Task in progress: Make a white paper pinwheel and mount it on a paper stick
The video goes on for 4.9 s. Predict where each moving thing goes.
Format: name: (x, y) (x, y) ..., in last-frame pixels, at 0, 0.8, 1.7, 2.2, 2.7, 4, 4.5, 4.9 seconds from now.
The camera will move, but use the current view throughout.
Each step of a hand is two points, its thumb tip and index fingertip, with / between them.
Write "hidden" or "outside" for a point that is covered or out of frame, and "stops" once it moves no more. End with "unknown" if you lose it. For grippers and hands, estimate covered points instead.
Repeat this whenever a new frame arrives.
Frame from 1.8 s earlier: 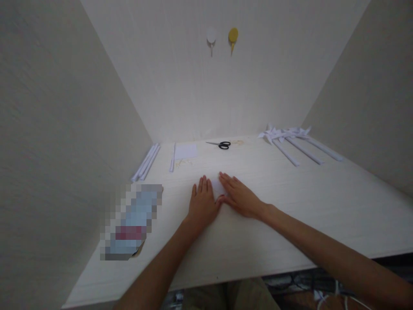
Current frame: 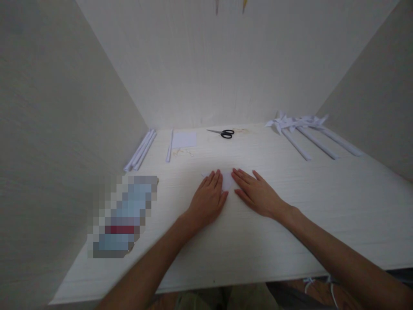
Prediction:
folded white paper square: (227, 180) (222, 179) (224, 178) (225, 183) (224, 181) (230, 170) (226, 168) (224, 168)
left hand: (227, 191)/(223, 175) (217, 193)/(215, 176) (216, 193)/(215, 176) (219, 195)/(217, 178) (218, 194)/(212, 175) (228, 170)/(228, 166) (225, 170)/(225, 165) (223, 169)/(224, 164)
right hand: (237, 190)/(231, 175) (230, 188)/(229, 169) (238, 187)/(235, 170) (236, 187)/(234, 176) (238, 187)/(239, 183) (239, 176)/(246, 180) (231, 145)/(228, 144) (223, 139)/(223, 134)

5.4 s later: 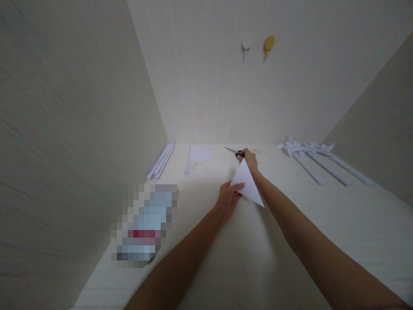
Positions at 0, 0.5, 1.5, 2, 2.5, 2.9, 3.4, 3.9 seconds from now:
folded white paper square: (245, 183) (235, 175) (232, 170) (237, 171) stops
black-handled scissors: (237, 152) (258, 153) (277, 173) (268, 180) (266, 192) stops
left hand: (246, 185)/(245, 180) (240, 181)/(236, 174) (240, 179)/(237, 180) (241, 180)/(240, 179) stops
right hand: (239, 158)/(239, 154) (254, 158)/(259, 158) (268, 180)/(266, 173) (263, 190)/(259, 181) (268, 197)/(261, 194) stops

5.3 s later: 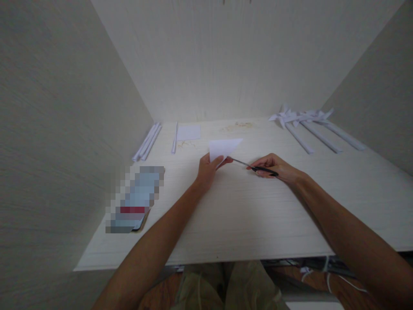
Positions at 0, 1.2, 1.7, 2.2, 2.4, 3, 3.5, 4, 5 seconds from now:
folded white paper square: (222, 150) (221, 149) (219, 148) (217, 147) (217, 147) (214, 147) stops
black-handled scissors: (252, 167) (251, 167) (248, 167) (245, 167) (244, 167) (238, 168) (235, 168) stops
left hand: (225, 156)/(226, 155) (225, 155)/(227, 155) (223, 154)/(224, 154) (221, 153)/(222, 153) (221, 153)/(222, 152) (218, 152)/(218, 151) stops
right hand: (254, 174)/(246, 171) (253, 173)/(247, 171) (249, 173)/(245, 171) (245, 174)/(242, 171) (245, 174)/(241, 172) (238, 175)/(236, 173) (238, 176)/(235, 172) stops

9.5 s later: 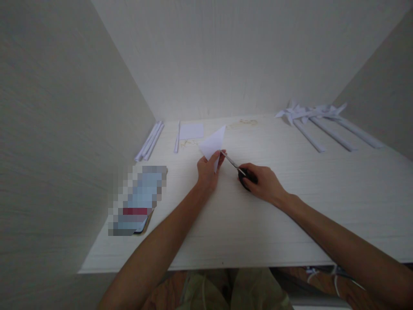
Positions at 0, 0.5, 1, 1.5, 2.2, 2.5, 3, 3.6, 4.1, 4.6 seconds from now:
black-handled scissors: (237, 168) (238, 167) (238, 167) (238, 167) (238, 166) (238, 166) (238, 165) (238, 164) (246, 157) (247, 141)
right hand: (244, 178)/(239, 171) (244, 177)/(240, 168) (244, 176)/(240, 167) (244, 177)/(240, 167) (244, 176)/(240, 167) (245, 176)/(241, 166) (245, 176)/(241, 165) (245, 175)/(242, 165) (249, 168)/(247, 159) (248, 147)/(249, 148)

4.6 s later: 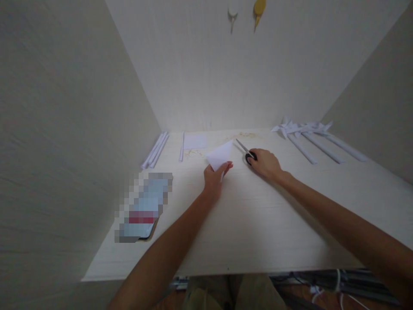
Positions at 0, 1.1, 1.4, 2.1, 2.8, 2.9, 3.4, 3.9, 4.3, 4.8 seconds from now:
folded white paper square: (221, 156) (217, 158) (218, 158) (224, 158) (241, 164) (244, 164) (239, 166) (237, 166) (236, 167) (236, 171)
black-handled scissors: (248, 152) (234, 146) stops
left hand: (229, 163)/(227, 161) (227, 162)/(225, 162) (227, 163)/(226, 163) (232, 166)/(232, 165) (246, 173)/(241, 176) (246, 171)/(242, 173) (232, 161)/(229, 173) (230, 162)/(231, 167) (238, 168)/(233, 165) (240, 171)/(234, 166)
right hand: (249, 157)/(250, 158) (242, 148)/(239, 147) (242, 147)/(241, 147) (240, 157)/(236, 158) (252, 156)/(249, 161) (252, 157)/(247, 157) (247, 161)/(249, 163) (246, 158)/(244, 161) (246, 159)/(243, 160) (244, 162)/(243, 164)

